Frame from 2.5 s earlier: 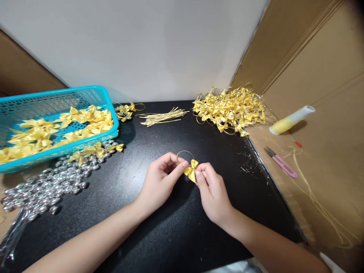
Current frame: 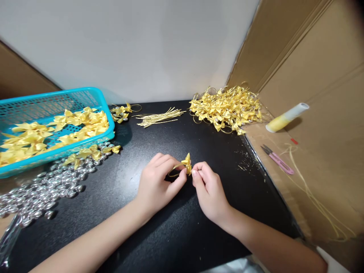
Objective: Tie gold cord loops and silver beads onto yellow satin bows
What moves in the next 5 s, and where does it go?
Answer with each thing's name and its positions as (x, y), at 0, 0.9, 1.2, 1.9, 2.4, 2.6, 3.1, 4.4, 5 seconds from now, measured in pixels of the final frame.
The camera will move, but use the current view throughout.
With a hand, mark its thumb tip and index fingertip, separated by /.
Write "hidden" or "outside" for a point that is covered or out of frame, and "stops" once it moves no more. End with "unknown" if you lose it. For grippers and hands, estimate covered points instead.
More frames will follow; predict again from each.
needle with yellow thread: hidden hidden hidden (192, 167) (192, 164) (189, 166) (182, 173) (197, 165) (200, 166)
right hand: (194, 170)/(192, 177) (194, 171)/(192, 178) (194, 171)/(193, 177) (193, 170)/(193, 176) (197, 168)/(195, 168) (192, 170)/(188, 170) (192, 168)/(188, 170) (217, 163)/(215, 161) (225, 159)/(221, 160)

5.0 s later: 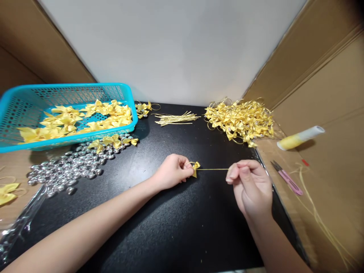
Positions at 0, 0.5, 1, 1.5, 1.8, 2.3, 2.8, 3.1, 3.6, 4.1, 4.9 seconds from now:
yellow satin bow with gold loop and bead: (195, 168) (196, 180) (196, 180) (207, 185) (206, 181) (198, 165) (195, 163) (192, 163) (191, 168) (190, 173) (196, 177)
needle with yellow thread: (215, 169) (209, 178) (204, 185) (207, 165) (207, 169) (217, 167) (209, 171) (208, 170) (204, 168) (201, 166) (194, 158)
left hand: (193, 172)/(189, 175) (195, 176)/(195, 177) (195, 173)/(196, 175) (203, 184)/(204, 180) (203, 181)/(201, 180) (197, 169)/(193, 170) (192, 166)/(190, 169) (189, 164)/(188, 167) (206, 182)/(207, 175) (197, 161)/(201, 160) (199, 170)/(202, 173)
right hand: (241, 165)/(236, 166) (199, 175)/(198, 173) (191, 188)/(195, 179) (208, 169)/(207, 173) (212, 170)/(211, 174) (245, 166)/(237, 157) (224, 179)/(221, 176) (224, 176)/(222, 175) (222, 173)/(220, 173) (203, 173)/(200, 173) (202, 173)/(198, 171)

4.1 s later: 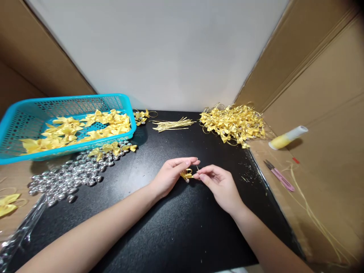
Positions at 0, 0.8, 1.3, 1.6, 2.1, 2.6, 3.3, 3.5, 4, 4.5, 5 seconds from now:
yellow satin bow with gold loop and bead: (187, 175) (193, 179) (189, 180) (191, 181) (190, 184) (193, 188) (194, 187) (200, 182) (198, 175) (199, 179) (200, 178)
needle with yellow thread: (197, 168) (191, 161) (189, 163) (195, 167) (197, 171) (201, 175) (195, 180) (198, 174) (204, 170) (205, 168) (207, 166)
left hand: (193, 163)/(197, 163) (196, 172)/(198, 175) (191, 171)/(198, 176) (196, 177)/(201, 184) (201, 183)/(204, 191) (200, 186)/(202, 194) (200, 183)/(200, 191) (199, 178)/(203, 178) (193, 186)/(193, 189) (208, 171)/(208, 171) (200, 176)/(200, 176)
right hand: (199, 175)/(197, 175) (199, 175)/(195, 173) (200, 176)/(192, 164) (199, 173)/(196, 169) (196, 176)/(197, 176) (198, 179)/(197, 178) (195, 181)/(195, 180) (198, 175)/(197, 175) (204, 168)/(203, 166) (205, 168)/(205, 165) (209, 164)/(210, 163)

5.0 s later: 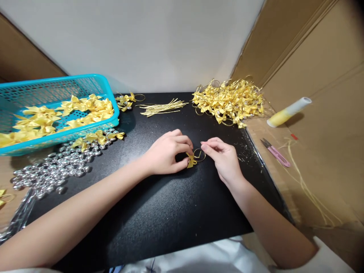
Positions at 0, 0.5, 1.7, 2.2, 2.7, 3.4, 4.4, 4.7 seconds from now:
left hand: (191, 159)/(192, 160) (203, 154)/(199, 157) (202, 154)/(202, 156) (195, 157)/(193, 155) (191, 155)/(197, 147) (190, 154)/(189, 147) (185, 154)/(187, 148) (184, 154)/(186, 148)
right hand: (200, 146)/(201, 146) (201, 145)/(203, 144) (208, 142)/(208, 140) (208, 140)/(208, 139) (209, 144)/(210, 138) (193, 151)/(191, 153) (198, 146)/(196, 149) (199, 145)/(197, 148)

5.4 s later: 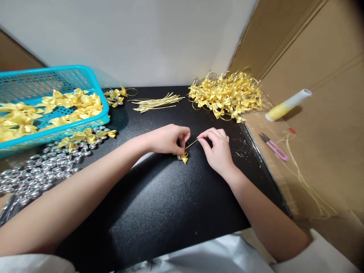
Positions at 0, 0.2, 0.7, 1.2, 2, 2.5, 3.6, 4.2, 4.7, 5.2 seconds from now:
yellow satin bow with gold loop and bead: (183, 157) (183, 155) (183, 154) (185, 150) (186, 152) (189, 157) (185, 160) (186, 165) stops
pink thread snips: (275, 148) (275, 148) (275, 148) (275, 148) (275, 148) (275, 148) (275, 148) (269, 147) (268, 137) (204, 168)
needle with yellow thread: (193, 143) (194, 141) (194, 140) (197, 139) (197, 142) (196, 143) (202, 138) stops
left hand: (181, 151)/(184, 145) (182, 150)/(184, 143) (183, 149)/(183, 142) (187, 147)/(184, 142) (186, 148)/(184, 148) (186, 150)/(186, 151) (187, 154)/(189, 158) (189, 158)/(192, 164) (187, 159)/(193, 163) (185, 160)/(195, 160)
right hand: (200, 138)/(198, 141) (203, 136)/(200, 140) (204, 135)/(202, 139) (206, 134)/(204, 138) (206, 137)/(204, 141) (205, 137)/(202, 141) (231, 134)/(232, 133) (266, 146)/(270, 149) (264, 144)/(261, 141) (205, 169)/(199, 173)

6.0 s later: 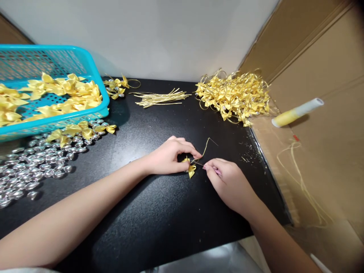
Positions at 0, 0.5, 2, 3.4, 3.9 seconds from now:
pink thread snips: (210, 168) (211, 169) (206, 166) (207, 166) (228, 151)
left hand: (188, 163)/(201, 160) (198, 154)/(191, 158) (199, 153)/(193, 158) (198, 153)/(192, 158) (200, 150)/(194, 155)
right hand: (209, 167)/(204, 174) (206, 167)/(201, 172) (204, 166)/(203, 172) (205, 165)/(204, 171) (226, 157)/(223, 155)

